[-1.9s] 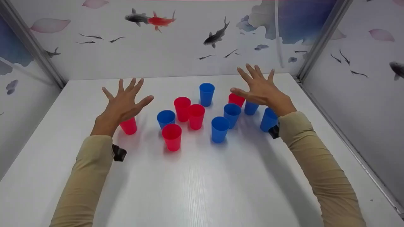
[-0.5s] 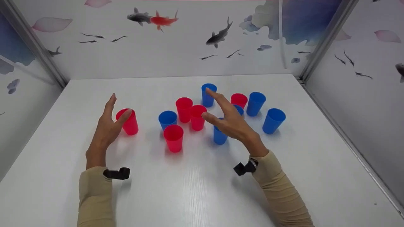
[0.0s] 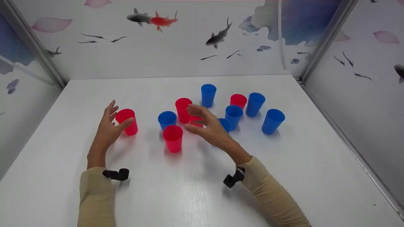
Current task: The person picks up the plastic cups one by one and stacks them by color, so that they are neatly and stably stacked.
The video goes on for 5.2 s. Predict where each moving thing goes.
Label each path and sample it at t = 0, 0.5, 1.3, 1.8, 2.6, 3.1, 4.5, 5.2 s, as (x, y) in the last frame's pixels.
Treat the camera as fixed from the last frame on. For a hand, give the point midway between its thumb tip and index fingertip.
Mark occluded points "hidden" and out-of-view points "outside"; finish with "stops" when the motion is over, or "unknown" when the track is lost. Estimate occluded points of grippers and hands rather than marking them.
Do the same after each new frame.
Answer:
red plastic cup: (173, 139) (173, 139) (172, 140) (168, 134) (147, 109) (131, 102) (126, 117) (126, 117)
right hand: (190, 118) (179, 132) (176, 136) (172, 130) (151, 104) (136, 98) (141, 101) (181, 96)

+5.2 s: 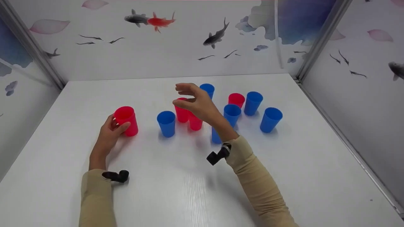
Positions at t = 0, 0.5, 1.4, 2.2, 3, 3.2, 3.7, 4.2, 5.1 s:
red plastic cup: (196, 122) (196, 122) (196, 122) (196, 114) (182, 102) (174, 97) (153, 92) (132, 96) (123, 114)
right hand: (179, 95) (196, 99) (198, 108) (197, 110) (184, 98) (175, 93) (155, 86) (135, 90) (127, 106)

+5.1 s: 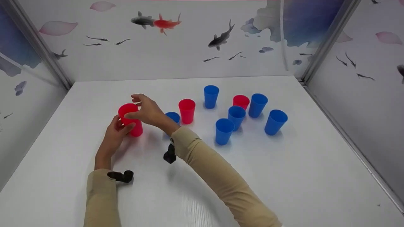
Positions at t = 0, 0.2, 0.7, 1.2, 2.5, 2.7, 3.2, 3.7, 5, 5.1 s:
red plastic cup: (187, 111) (187, 111) (187, 111) (187, 111) (187, 111) (187, 110) (185, 100) (177, 89) (128, 93) (126, 95)
right hand: (133, 106) (137, 105) (155, 94) (178, 92) (191, 108) (191, 106) (189, 98) (180, 87) (133, 91) (130, 92)

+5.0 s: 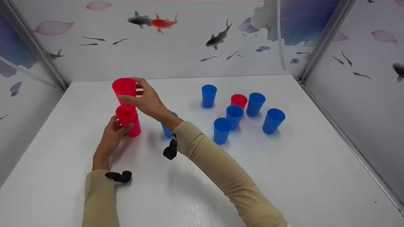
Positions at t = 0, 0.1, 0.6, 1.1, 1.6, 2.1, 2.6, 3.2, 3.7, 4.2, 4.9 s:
red plastic cup: (126, 93) (124, 94) (125, 110) stops
right hand: (130, 90) (128, 92) (130, 100) (147, 87) (174, 76) (208, 70) (238, 73) (248, 87) (246, 94) (242, 95) (240, 98)

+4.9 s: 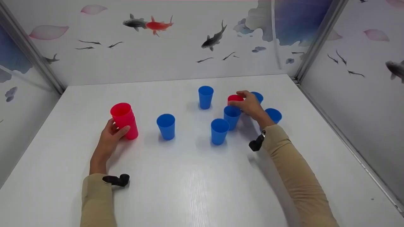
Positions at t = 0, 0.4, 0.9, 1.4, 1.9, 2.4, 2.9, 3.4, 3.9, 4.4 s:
red plastic cup: (235, 101) (235, 100) (234, 94) (221, 89) (198, 86) (173, 88) (148, 89) (127, 91) (117, 101) (121, 111)
right hand: (237, 98) (238, 97) (237, 87) (223, 80) (200, 79) (174, 79) (149, 80) (129, 83) (117, 94) (129, 101)

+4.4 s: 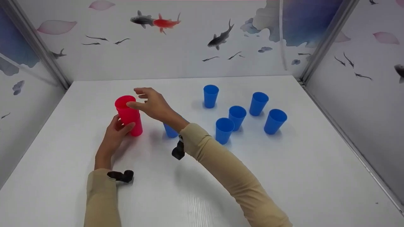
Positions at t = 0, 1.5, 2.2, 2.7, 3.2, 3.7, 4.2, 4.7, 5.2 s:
left hand: (134, 118) (133, 118) (133, 118) (134, 118) (131, 115) (123, 101) (143, 98) (167, 106) (173, 114)
right hand: (135, 98) (241, 87) (279, 90) (277, 110) stops

